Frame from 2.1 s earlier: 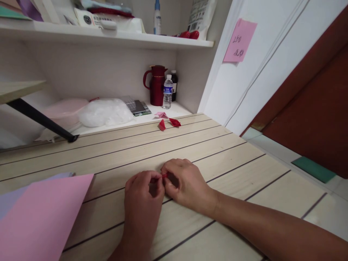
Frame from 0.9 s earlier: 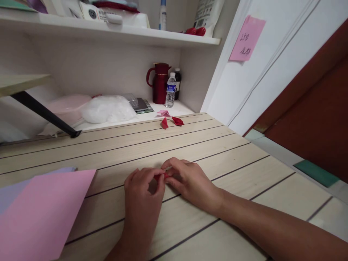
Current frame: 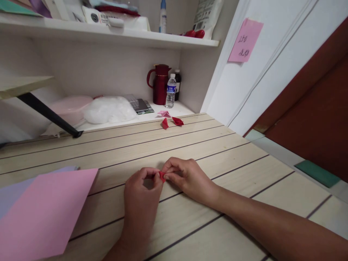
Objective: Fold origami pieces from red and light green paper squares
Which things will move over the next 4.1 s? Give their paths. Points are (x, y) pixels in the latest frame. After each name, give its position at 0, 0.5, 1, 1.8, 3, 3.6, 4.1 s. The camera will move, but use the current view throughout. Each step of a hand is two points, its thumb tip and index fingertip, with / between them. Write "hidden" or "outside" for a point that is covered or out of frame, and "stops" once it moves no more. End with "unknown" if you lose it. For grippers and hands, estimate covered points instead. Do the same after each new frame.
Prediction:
left hand: (156, 174)/(160, 175) (158, 176)/(162, 177) (159, 176)/(163, 178) (160, 177)/(164, 178) (155, 173)/(159, 172) (160, 172)/(162, 171) (158, 174)/(159, 165)

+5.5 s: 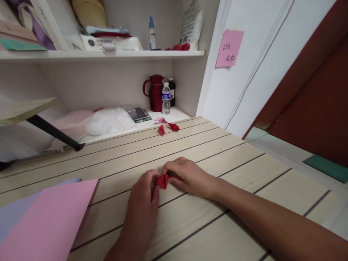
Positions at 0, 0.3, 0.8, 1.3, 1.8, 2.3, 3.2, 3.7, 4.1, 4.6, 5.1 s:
red folded origami paper: (162, 181) (163, 183) (161, 181) (160, 180) (165, 180) (165, 179) (162, 179) (159, 177) stops
left hand: (156, 185)/(162, 178) (156, 187)/(166, 179) (152, 188)/(160, 185) (152, 187)/(157, 187) (153, 188)/(166, 183) (155, 186)/(164, 183) (156, 187)/(159, 185) (153, 183)/(149, 186) (152, 179)/(145, 173) (151, 177)/(146, 175) (151, 183)/(154, 174)
right hand: (170, 179)/(164, 179) (170, 179)/(165, 179) (170, 181)/(164, 182) (170, 180)/(166, 184) (170, 181)/(164, 185) (170, 181)/(168, 188) (167, 181)/(163, 178) (165, 178)/(168, 178) (166, 179)/(167, 177) (161, 180)/(166, 175) (166, 180)/(165, 174)

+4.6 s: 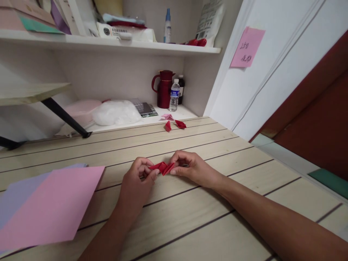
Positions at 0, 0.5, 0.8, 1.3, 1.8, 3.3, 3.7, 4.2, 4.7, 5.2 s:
left hand: (158, 169)/(152, 166) (156, 175)/(160, 167) (155, 177)/(159, 166) (158, 177)/(163, 164) (159, 176)/(162, 176) (157, 168)/(158, 165) (159, 167)/(160, 166) (162, 171)/(165, 165) (163, 170)/(164, 170) (163, 170)/(167, 170)
right hand: (168, 172)/(173, 169) (172, 173)/(171, 167) (177, 173)/(166, 160) (173, 177)/(168, 171) (172, 174)/(172, 177) (171, 173)/(169, 163) (169, 176)/(169, 168) (169, 176)/(171, 165) (170, 165)/(172, 165) (170, 174)/(165, 168)

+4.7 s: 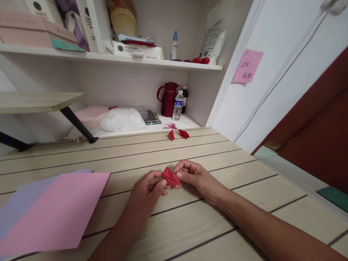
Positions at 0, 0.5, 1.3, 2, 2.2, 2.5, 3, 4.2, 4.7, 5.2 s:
red folded origami paper: (170, 178) (167, 183) (169, 183) (166, 177) (166, 175) (172, 178) (168, 191) (163, 187) (166, 186) (169, 188)
left hand: (168, 180)/(169, 180) (168, 180)/(171, 180) (164, 175)/(168, 169) (166, 177)/(163, 166) (167, 178)/(164, 167) (174, 189)/(172, 168) (168, 182)/(160, 162) (155, 194)/(159, 187) (163, 187)/(165, 194) (167, 185)/(168, 192)
right hand: (175, 175)/(176, 175) (175, 185)/(171, 178) (174, 188)/(170, 187) (175, 175)/(172, 160) (176, 176)/(169, 169) (175, 184)/(172, 170) (174, 190)/(168, 175) (165, 195)/(164, 188) (166, 188)/(168, 192) (169, 188)/(173, 195)

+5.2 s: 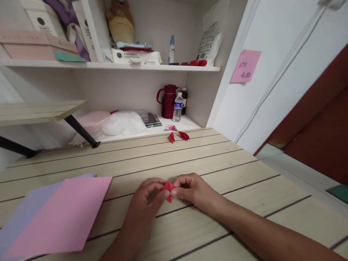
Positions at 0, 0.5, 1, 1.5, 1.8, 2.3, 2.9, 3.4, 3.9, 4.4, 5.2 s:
red folded origami paper: (169, 191) (175, 199) (173, 185) (171, 187) (173, 190) (173, 188) (177, 187) (180, 202) (186, 230) (190, 258) (192, 259)
left hand: (167, 188)/(169, 195) (171, 196)/(173, 205) (173, 191)/(176, 188) (169, 191)/(171, 192) (171, 194)/(174, 199) (168, 190)/(171, 197) (170, 188)/(173, 183) (170, 200)/(174, 195) (180, 231)/(180, 225) outside outside/(191, 260)
right hand: (169, 192)/(173, 198) (172, 192)/(173, 193) (176, 179)/(179, 185) (176, 182)/(179, 188) (175, 182)/(180, 190) (175, 183)/(180, 189) (181, 180)/(183, 188) (178, 194)/(185, 200) (184, 217)/(188, 227) (192, 241)/(179, 227) outside

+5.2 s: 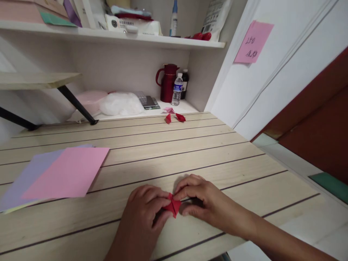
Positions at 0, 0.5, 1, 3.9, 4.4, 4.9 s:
red folded origami paper: (173, 205) (172, 204) (173, 206) (175, 220) outside (185, 212)
left hand: (167, 210)/(172, 206) (166, 199)/(170, 203) (165, 204)/(168, 207) (147, 233)/(173, 207) (145, 246)/(170, 232) unknown
right hand: (176, 211)/(173, 207) (175, 200)/(174, 204) (178, 205)/(179, 206) (181, 257)/(173, 202) outside/(176, 253) (186, 226)/(184, 227)

